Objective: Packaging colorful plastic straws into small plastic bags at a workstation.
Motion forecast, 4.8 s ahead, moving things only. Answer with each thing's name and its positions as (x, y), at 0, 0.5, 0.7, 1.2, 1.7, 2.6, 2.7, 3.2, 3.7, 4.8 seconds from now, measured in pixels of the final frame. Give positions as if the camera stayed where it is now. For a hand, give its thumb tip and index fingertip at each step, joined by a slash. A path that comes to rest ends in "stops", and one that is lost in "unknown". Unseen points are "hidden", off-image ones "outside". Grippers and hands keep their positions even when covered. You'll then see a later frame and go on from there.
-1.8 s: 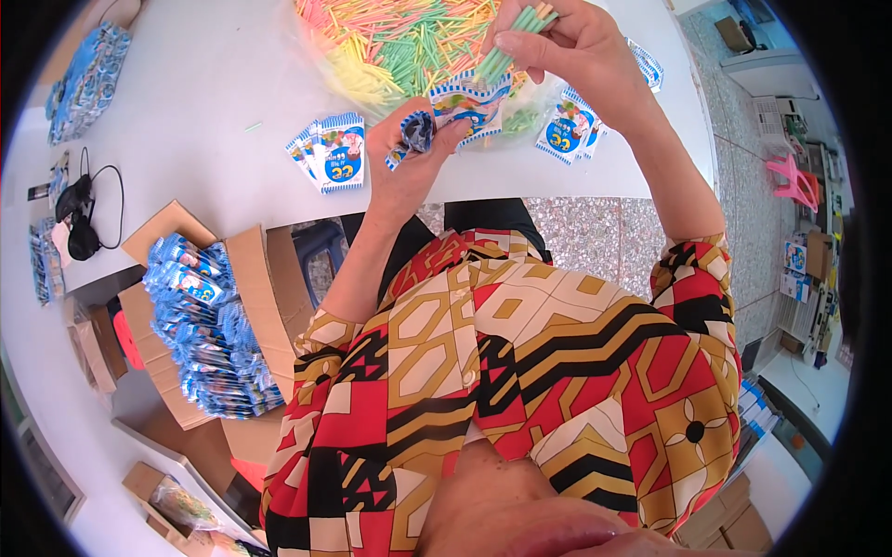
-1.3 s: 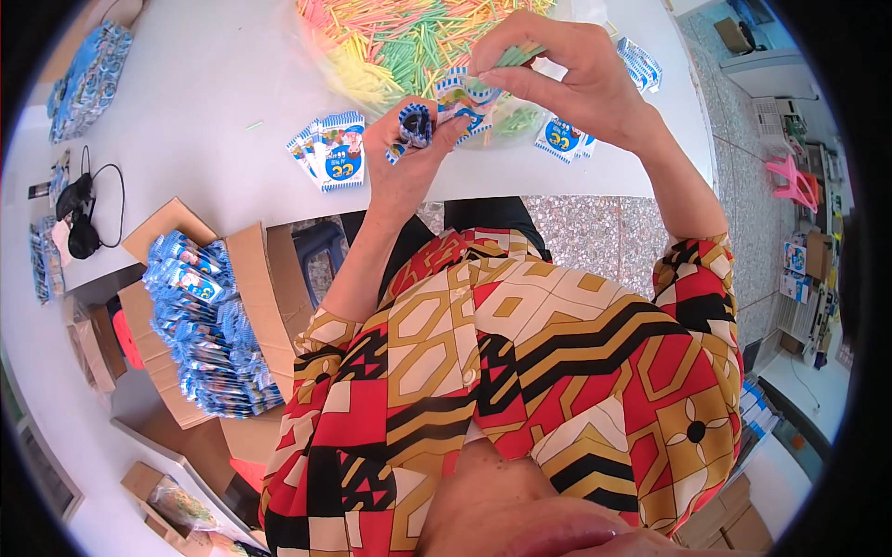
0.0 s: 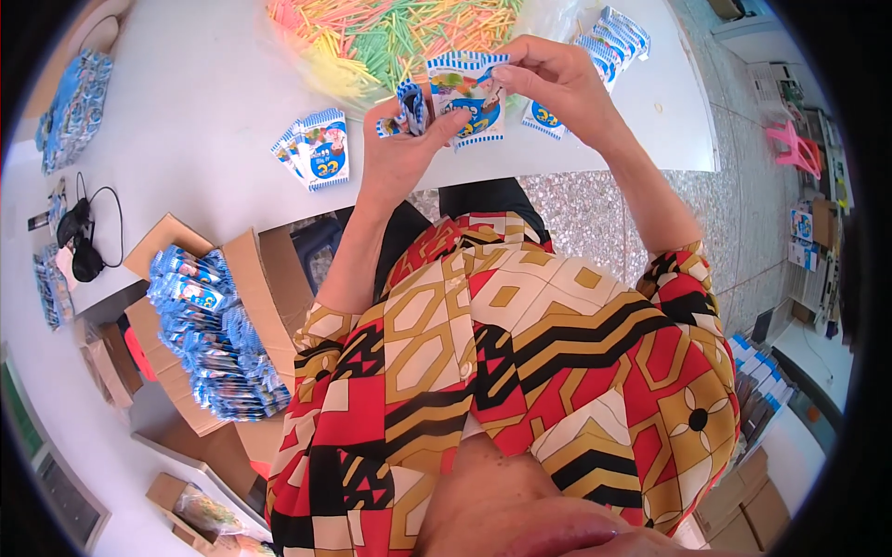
stack of blue and white bags: (408, 109) (387, 107) (384, 108) (387, 118) (369, 121) (368, 130) (370, 127) (379, 133) (345, 145) (349, 148)
small blue and white bag: (468, 97) (542, 118) (547, 116) hidden hidden hidden hidden hidden (604, 180) (604, 180)
small blue and white bag: hidden (421, 136) (422, 133) (434, 119) (427, 120) (419, 123) (424, 127) (428, 145) (395, 122) (402, 126)
left hand: (460, 116)/(444, 103) (421, 105)/(426, 93) (427, 112)/(431, 97) (448, 120)/(436, 101) (424, 126)/(411, 97) (427, 134)/(413, 109) (430, 133)/(417, 108) (433, 140)/(416, 121) (403, 139)/(382, 111) (408, 143)/(382, 115)
right hand: (503, 81)/(482, 69) (560, 105)/(559, 95) (568, 100)/(576, 86) (446, 108)/(453, 99) (441, 92)/(439, 82) (443, 115)/(421, 84) (441, 119)/(417, 95) (429, 128)/(423, 118) outside outside

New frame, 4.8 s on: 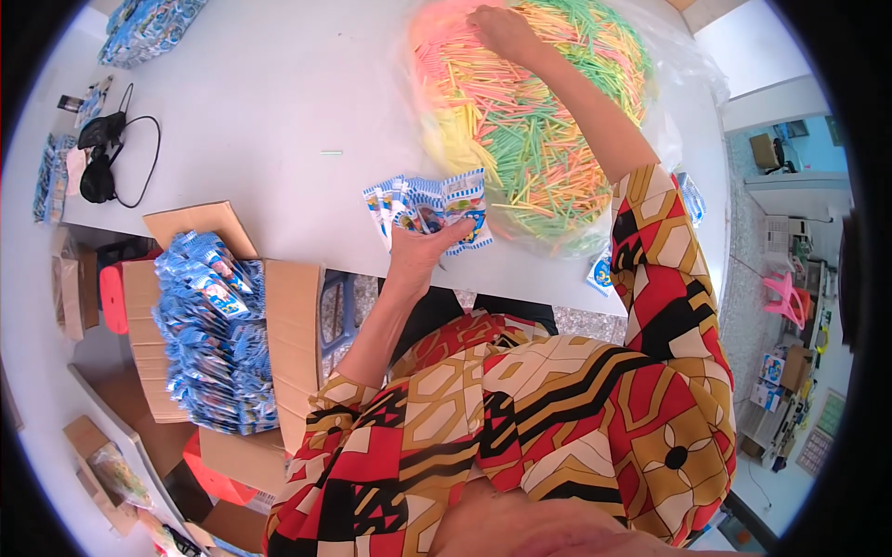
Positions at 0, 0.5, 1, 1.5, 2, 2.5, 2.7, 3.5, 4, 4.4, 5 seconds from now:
stack of blue and white bags: (421, 214) (428, 216) (435, 217) (439, 211) (446, 205) (457, 204) (459, 204) (412, 190) (346, 200) (342, 199) (391, 185)
small blue and white bag: (467, 210) (473, 214) (480, 217) (480, 214) (484, 208) (491, 216) (497, 215) (492, 158) (351, 117) (356, 139) (356, 139)
bunch of pink straws: hidden hidden hidden (534, 88) (560, 136) (529, 160) (508, 182) hidden hidden hidden hidden
small blue and white bag: hidden hidden hidden hidden hidden hidden hidden hidden (377, 209) (374, 198) (436, 194)
left hand: (468, 224)/(453, 199) (477, 225)/(465, 201) (485, 228)/(472, 205) (488, 226)/(475, 204) (488, 219)/(463, 209) (495, 219)/(479, 216) (500, 217)/(483, 216) (449, 190)/(442, 185) (371, 189)/(379, 178) (382, 182)/(378, 174) (433, 188)/(426, 173)
right hand: (477, 28)/(474, 29) (468, 23)/(468, 26) (475, 31)/(472, 33) (522, 96)/(524, 100) (551, 133)/(547, 140) (516, 177)/(515, 169) (523, 186)/(517, 174) (516, 129)/(503, 121) (356, 94)/(353, 89) (360, 100)/(362, 94) (435, 162)/(439, 160)

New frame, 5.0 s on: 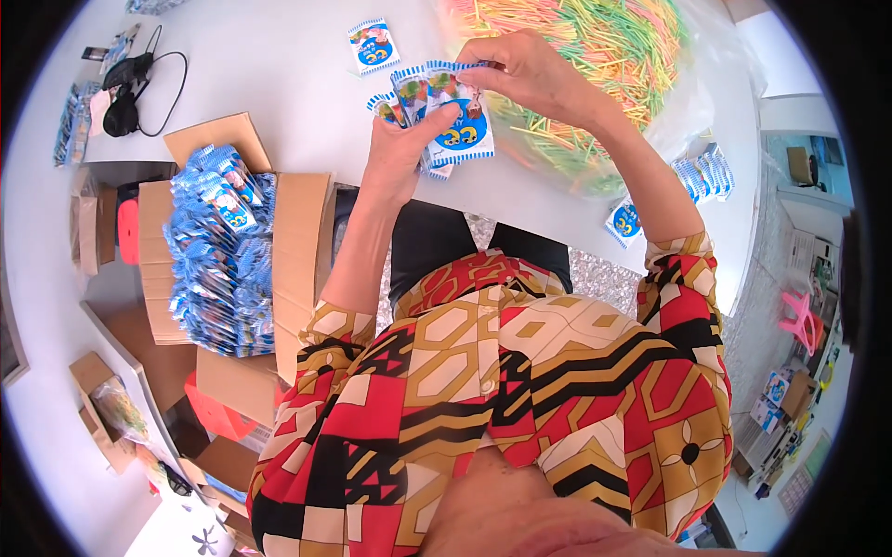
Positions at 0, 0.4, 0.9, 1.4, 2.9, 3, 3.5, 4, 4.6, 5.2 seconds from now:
stack of blue and white bags: (408, 97) (414, 97) (416, 99) (437, 108) (461, 113) (459, 112) (476, 100) (491, 95) (496, 78) (458, 73)
small blue and white bag: (459, 114) (462, 106) (462, 110) (487, 122) (510, 130) (508, 129) (518, 118) (524, 118) (534, 105) (517, 88)
bunch of pink and yellow straws: hidden hidden hidden hidden (603, 11) (593, 17) (619, 34) (571, 66) (557, 62) hidden
left hand: (456, 107)/(450, 90) (469, 109)/(454, 86) (471, 116)/(454, 89) (493, 129)/(477, 97) (514, 139)/(503, 107) (511, 137)/(500, 106) (519, 123)/(510, 105) (528, 119)/(520, 106) (540, 104)/(530, 83) (512, 91)/(496, 62)
right hand: (463, 79)/(468, 78) (481, 82)/(469, 56) (552, 34)/(552, 24) outside (591, 18)/(590, 19) (577, 23)/(578, 26) (601, 29)/(597, 37) (548, 86)/(546, 81) (579, 43)/(551, 41) (559, 48)/(539, 43)

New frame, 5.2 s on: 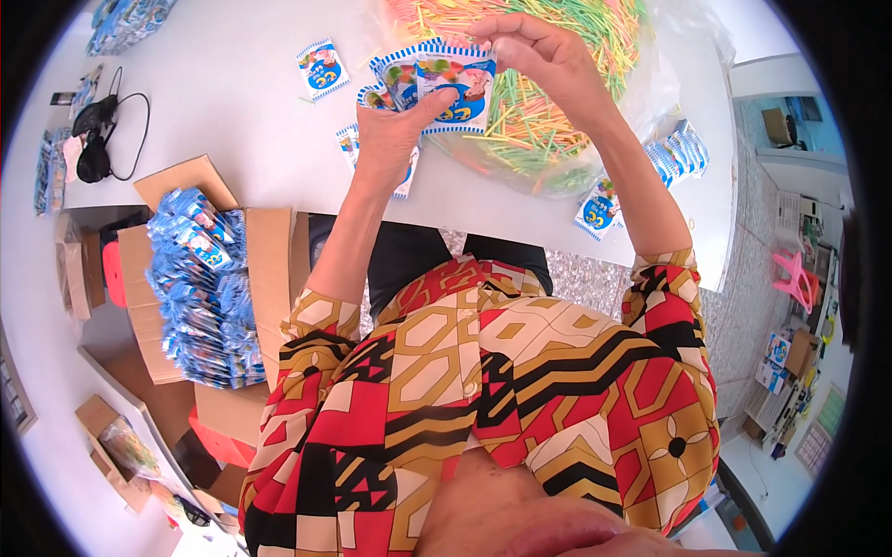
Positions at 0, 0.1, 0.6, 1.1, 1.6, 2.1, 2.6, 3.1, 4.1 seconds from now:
stack of blue and white bags: (394, 84) (388, 84) (323, 145) (296, 146) (342, 138) (363, 125) (368, 117) (381, 110) (413, 134)
small blue and white bag: (457, 89) (451, 86) (385, 51) (329, 46) (312, 63) stops
small blue and white bag: hidden hidden (354, 139) (328, 144) (391, 128) (424, 122) (435, 115) (442, 116) (470, 141)
left hand: (453, 93)/(434, 64) (449, 93)/(430, 66) (368, 132)/(359, 119) (334, 134)/(335, 124) (400, 128)/(394, 111) (418, 126)/(400, 103) (428, 119)/(414, 98) (440, 118)/(421, 105) (462, 145)/(447, 128)
right hand: (496, 40)/(476, 38) (485, 54)/(472, 47) (392, 20)/(389, 25) (338, 33)/(343, 26) (385, 105)/(394, 99) (418, 95)/(431, 93) (438, 85)/(433, 72) (508, 11)/(506, 3) (482, 111)/(481, 101)

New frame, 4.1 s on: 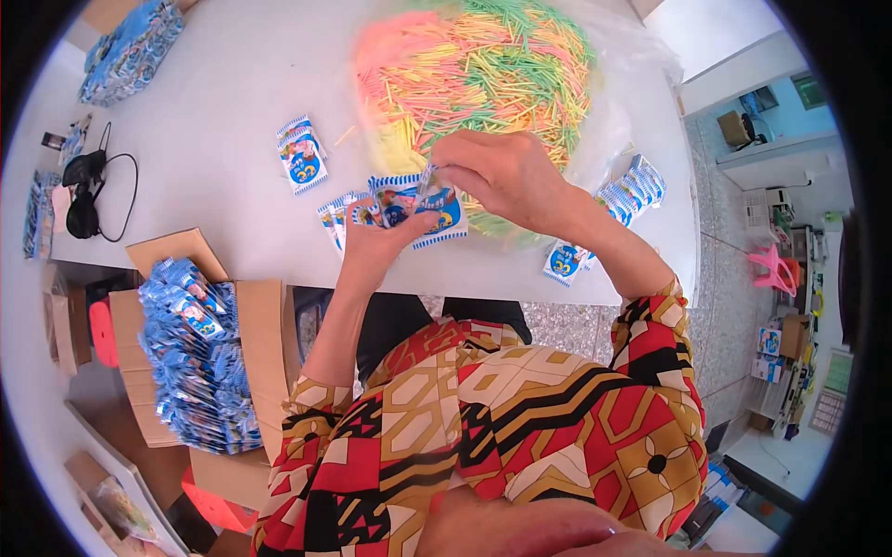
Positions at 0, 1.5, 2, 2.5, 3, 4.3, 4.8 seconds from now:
stack of blue and white bags: (386, 205) (379, 176) (364, 178) (382, 180) (397, 177) (393, 180) (388, 182)
small blue and white bag: (438, 207) (442, 182) (429, 179) (436, 180) (444, 183) stops
bunch of orange straws: hidden hidden hidden (514, 81) (481, 107) (457, 134) (456, 142)
left hand: (431, 212)/(416, 198) (437, 195)/(426, 164) (425, 194)/(411, 167) (432, 193)/(424, 172) (442, 189)/(433, 178) stops
right hand: (447, 179)/(444, 170) (522, 5)/(521, 1) (511, 32)/(519, 40) (486, 96)/(493, 104) (468, 136)/(481, 134) (458, 111)/(448, 135) (457, 110)/(430, 118)

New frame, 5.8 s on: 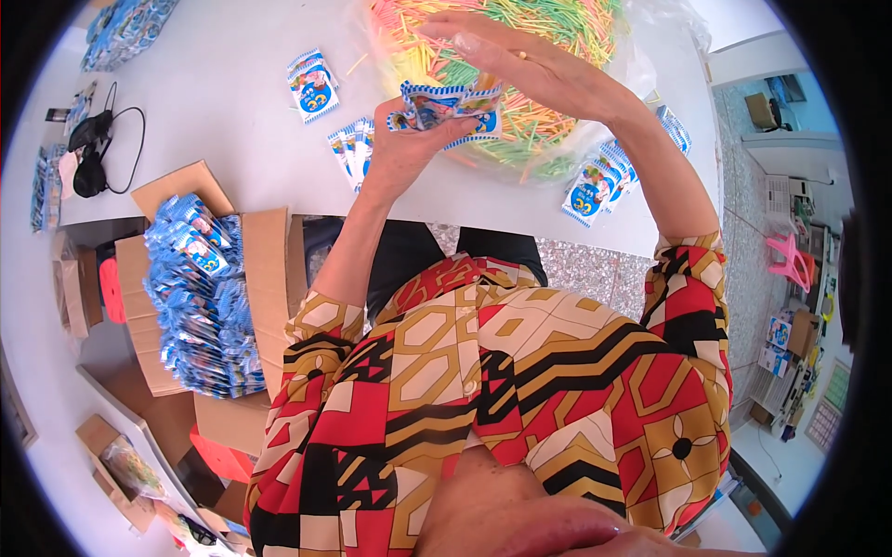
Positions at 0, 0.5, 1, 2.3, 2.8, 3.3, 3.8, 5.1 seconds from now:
stack of blue and white bags: (420, 109) (419, 108) (394, 106) (293, 165) (323, 137) (349, 129) (376, 137) (366, 142)
small blue and white bag: (475, 117) (476, 117) (462, 107) (305, 60) (292, 59) stops
bunch of orange straws: (485, 88) (484, 87) (463, 66) hidden hidden hidden hidden hidden
small blue and white bag: hidden hidden hidden (328, 163) (373, 140) (402, 129) (424, 149) (420, 142)
left hand: (468, 124)/(454, 113) (469, 124)/(455, 112) (463, 119)/(451, 96) (327, 149)/(329, 141) (373, 128)/(362, 112) (406, 133)/(390, 111) (427, 149)/(408, 126) (423, 148)/(401, 123)
right hand: (468, 39)/(436, 22) (460, 45)/(428, 9) (489, 69)/(474, 62) (326, 45)/(327, 39) (361, 112)/(369, 110) (405, 102)/(398, 81) (430, 149)/(431, 138) (429, 10)/(430, 9)

